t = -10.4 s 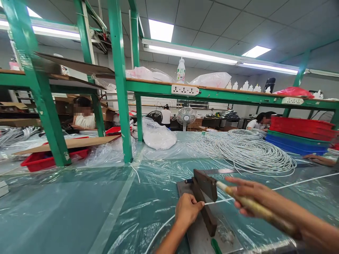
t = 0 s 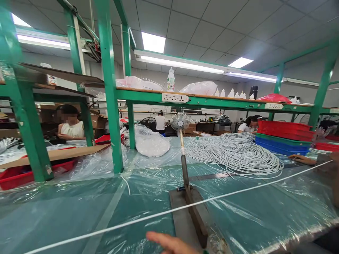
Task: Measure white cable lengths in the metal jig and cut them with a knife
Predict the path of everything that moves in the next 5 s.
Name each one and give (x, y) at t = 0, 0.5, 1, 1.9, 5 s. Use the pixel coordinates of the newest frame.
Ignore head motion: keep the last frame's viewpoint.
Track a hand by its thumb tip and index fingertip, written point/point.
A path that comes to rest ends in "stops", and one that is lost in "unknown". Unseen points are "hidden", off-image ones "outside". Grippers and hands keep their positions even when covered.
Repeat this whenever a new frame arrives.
white cable: (185, 207) (202, 201) (211, 212) (213, 210) (217, 195)
right hand: outside/(158, 245) (136, 204)/(125, 221) unknown

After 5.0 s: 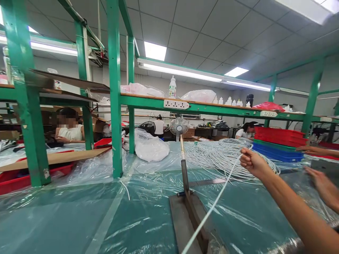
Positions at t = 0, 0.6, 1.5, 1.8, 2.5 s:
white cable: (217, 200) (232, 220) (203, 205) (212, 206) (214, 212)
right hand: (241, 147)/(244, 155) (303, 176)/(300, 176) (137, 212)/(121, 235) (131, 219)/(116, 244) (180, 172)/(178, 178)

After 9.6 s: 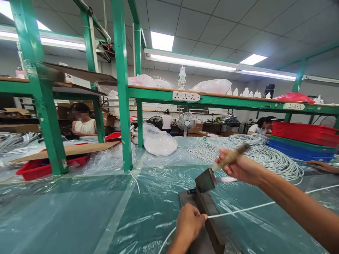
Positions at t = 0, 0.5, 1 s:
white cable: (233, 212) (240, 213) (249, 211)
cutter blade with wooden handle: (216, 169) (232, 218) hidden
right hand: (219, 150)/(219, 156) (247, 253)/(237, 243) unknown

